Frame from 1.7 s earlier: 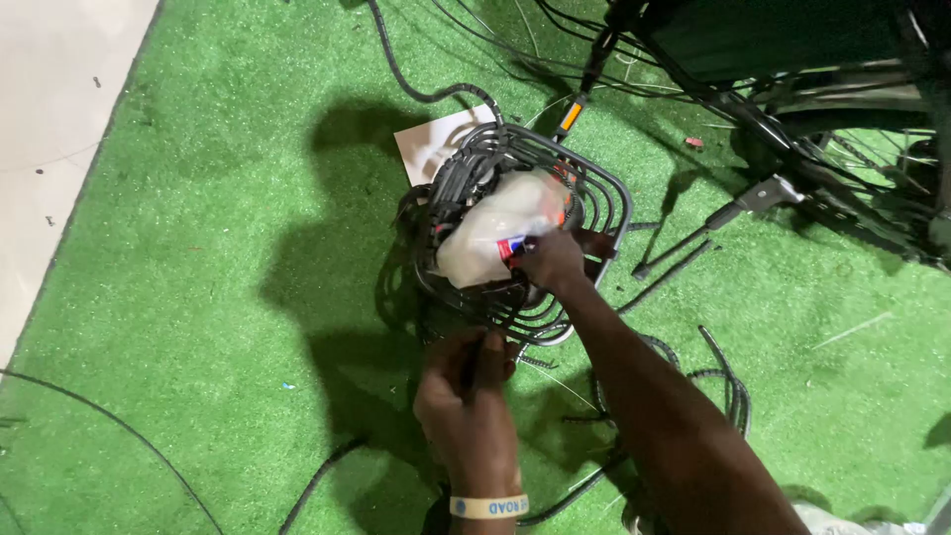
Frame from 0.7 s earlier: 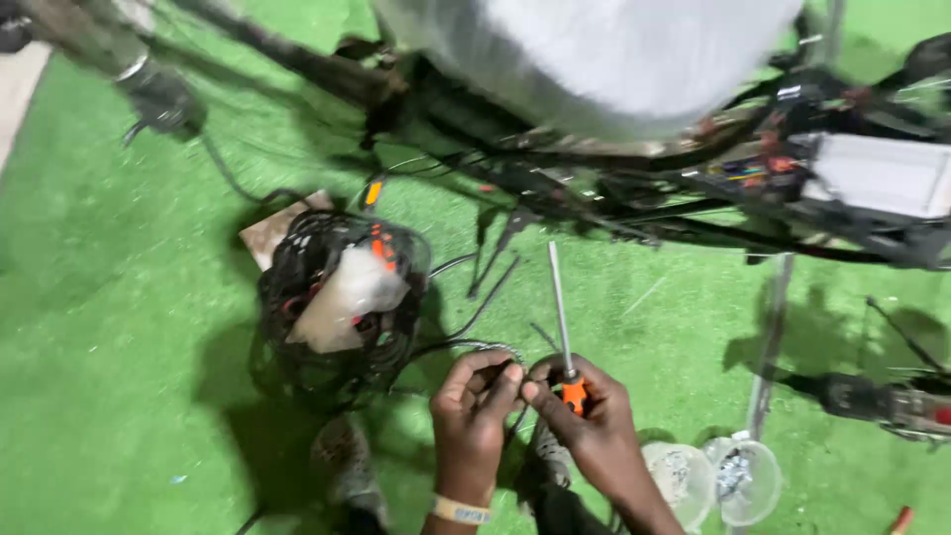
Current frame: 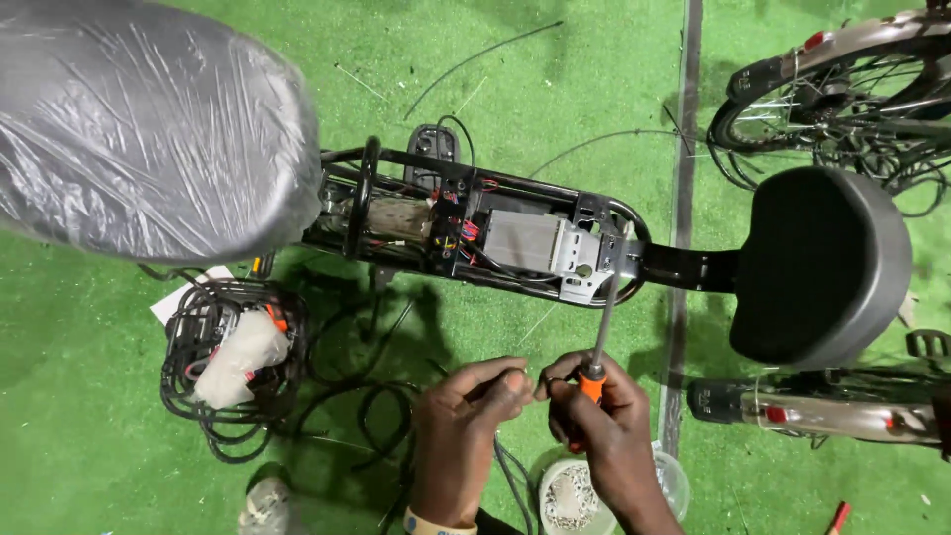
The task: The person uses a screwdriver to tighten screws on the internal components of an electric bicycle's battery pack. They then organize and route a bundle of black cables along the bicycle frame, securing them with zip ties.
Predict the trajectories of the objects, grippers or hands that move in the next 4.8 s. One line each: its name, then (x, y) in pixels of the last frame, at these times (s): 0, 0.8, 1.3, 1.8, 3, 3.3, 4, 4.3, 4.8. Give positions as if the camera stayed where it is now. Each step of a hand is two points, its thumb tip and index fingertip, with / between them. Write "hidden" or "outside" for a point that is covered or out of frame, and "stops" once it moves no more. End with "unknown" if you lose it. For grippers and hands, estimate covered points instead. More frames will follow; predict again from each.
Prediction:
orange-handled screwdriver: (596, 366) (471, 295) (529, 212) (550, 147) (481, 130) (483, 133) (497, 121) (492, 125) (489, 128)
left hand: (523, 378)/(525, 360) (433, 306)/(437, 287) (417, 285)/(415, 278) (406, 251)/(418, 285) (466, 273)/(473, 260) (469, 253)/(477, 234) (461, 236)/(471, 216) (450, 235)/(461, 214) (445, 236)/(455, 214)
right hand: (559, 387)/(549, 381) (442, 317)/(436, 308) (497, 249)/(483, 241) (523, 169)/(521, 174) (509, 150)/(498, 153) (489, 158)/(486, 165) (494, 145)/(491, 150) (490, 151)/(488, 152) (486, 152)/(487, 155)

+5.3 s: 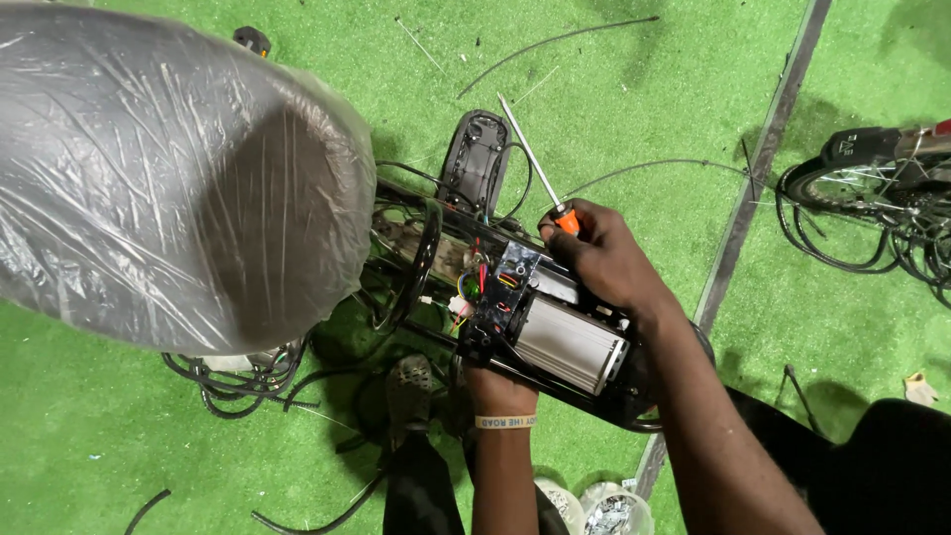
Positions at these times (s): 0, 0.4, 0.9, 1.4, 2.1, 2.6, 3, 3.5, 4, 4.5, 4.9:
orange-handled screwdriver: (559, 207) (549, 203) (553, 209) (563, 209) (531, 250) (525, 245) (525, 241) (530, 244) (536, 239) (536, 239) (543, 236)
left hand: (472, 322)/(489, 294) (477, 349)/(492, 316) (478, 338)/(492, 308) (469, 309)/(480, 290) (473, 308)/(482, 291) (475, 310)/(485, 295) (476, 309)/(485, 294) (481, 304)/(491, 291) (482, 305)/(491, 294) (507, 311)/(518, 299) (505, 323)/(515, 311)
right hand: (548, 239)/(546, 237) (539, 239)/(535, 237) (535, 242)/(532, 238) (544, 231)/(549, 220) (531, 292)/(539, 284) (521, 288)/(526, 279) (525, 291)/(524, 275) (508, 285)/(514, 274) (515, 279)/(550, 229) (529, 293)/(525, 271) (525, 276)/(537, 270)

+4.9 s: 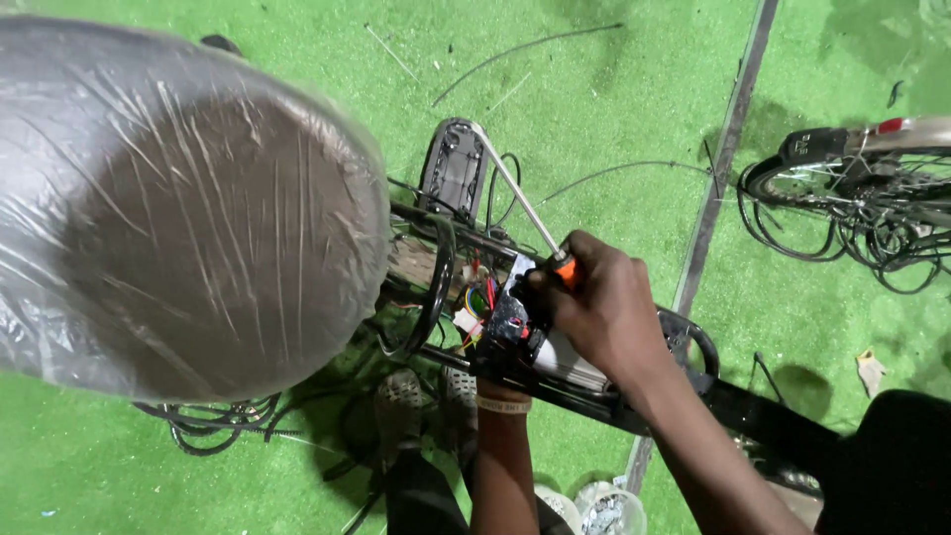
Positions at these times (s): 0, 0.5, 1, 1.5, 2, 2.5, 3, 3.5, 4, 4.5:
orange-handled screwdriver: (559, 256) (606, 294) (543, 223) (516, 206) (508, 210) (599, 197) (616, 224) (646, 232) stops
left hand: (508, 340)/(516, 327) (462, 423)/(476, 422) (475, 274)/(483, 276) (486, 254)/(491, 251) (483, 260)/(482, 270) (483, 282)/(493, 265) (486, 284)/(493, 263) (491, 281)/(497, 262) (487, 285)/(492, 266) (480, 269)/(483, 254)
right hand: (543, 298)/(554, 290) (567, 307)/(572, 309) (526, 251)/(539, 253) (502, 249)/(513, 238) (497, 247)/(509, 243) (564, 201)/(568, 216) (575, 217)/(576, 237) (594, 229)/(597, 259) stops

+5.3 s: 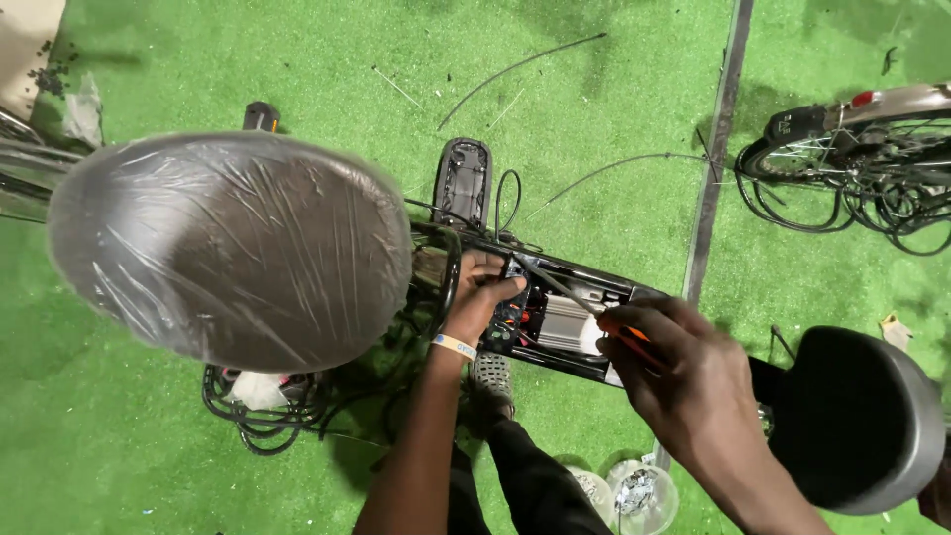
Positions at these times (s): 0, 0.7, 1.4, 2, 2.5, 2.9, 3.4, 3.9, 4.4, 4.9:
orange-handled screwdriver: (603, 317) (593, 341) (540, 289) (543, 296) (553, 306) (538, 308) (536, 292) (542, 309) hidden hidden
left hand: (521, 283)/(499, 264) (522, 282)/(502, 266) (524, 281)/(504, 262) (524, 283)/(503, 264) (522, 286)/(504, 266) (520, 286)/(501, 266) (527, 287)/(504, 267) (533, 282)/(509, 261) (533, 289)/(517, 271) (536, 282)/(507, 255)
right hand: (622, 351)/(602, 319) (601, 377)/(595, 339) (565, 293)/(570, 268) (568, 298)/(586, 280) (610, 300)/(550, 294) (590, 304)/(544, 304) (593, 300)/(596, 291) (562, 320)/(569, 293) (609, 364)/(608, 345) (575, 349)/(576, 322)

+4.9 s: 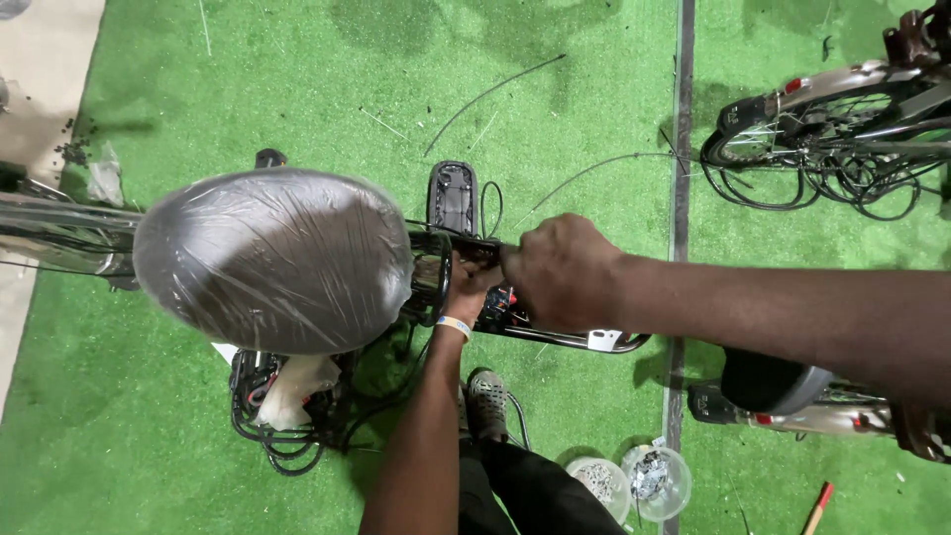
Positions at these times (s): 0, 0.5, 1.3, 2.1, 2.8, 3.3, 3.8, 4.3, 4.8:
left hand: (516, 264)/(490, 247) (520, 266)/(497, 255) (515, 263)/(491, 251) (514, 265)/(493, 246) (501, 263)/(490, 270) (497, 260)/(491, 256) (497, 260)/(489, 260) (521, 258)/(510, 254) (511, 265)/(484, 247)
right hand: (544, 299)/(544, 281) (580, 287)/(571, 279) (581, 295)/(577, 283) (559, 304)/(569, 292) (556, 300)/(566, 296) (525, 263)/(530, 272) (506, 274)/(521, 278) (510, 286)/(519, 283) (540, 256)/(532, 250)

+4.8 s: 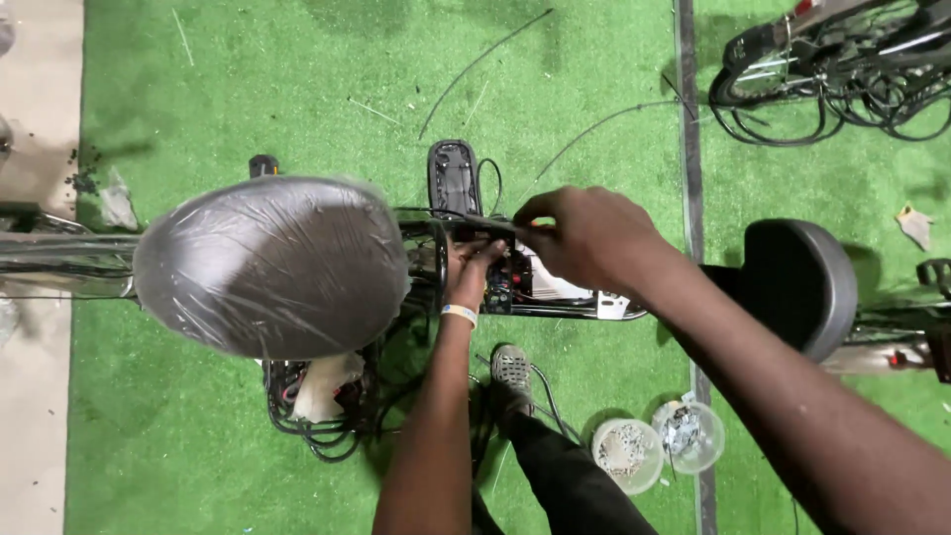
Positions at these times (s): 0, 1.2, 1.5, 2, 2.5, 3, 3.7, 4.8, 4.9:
orange-handled screwdriver: (523, 229) (492, 378) (481, 320) (474, 304) (493, 377) (543, 398) (522, 298) (515, 281) (506, 285)
left hand: (508, 242)/(479, 226) (465, 374)/(467, 371) (465, 320)/(455, 307) (455, 307)/(448, 303) (450, 344)/(452, 344) (460, 350)/(466, 348) (470, 311)/(472, 303) (484, 295)/(486, 292) (482, 296)/(484, 293)
right hand: (521, 236)/(515, 230) (473, 378)/(482, 393) (466, 321)/(468, 320) (464, 313)/(467, 310) (481, 368)/(477, 367) (509, 374)/(514, 364) (499, 304)/(502, 305) stops

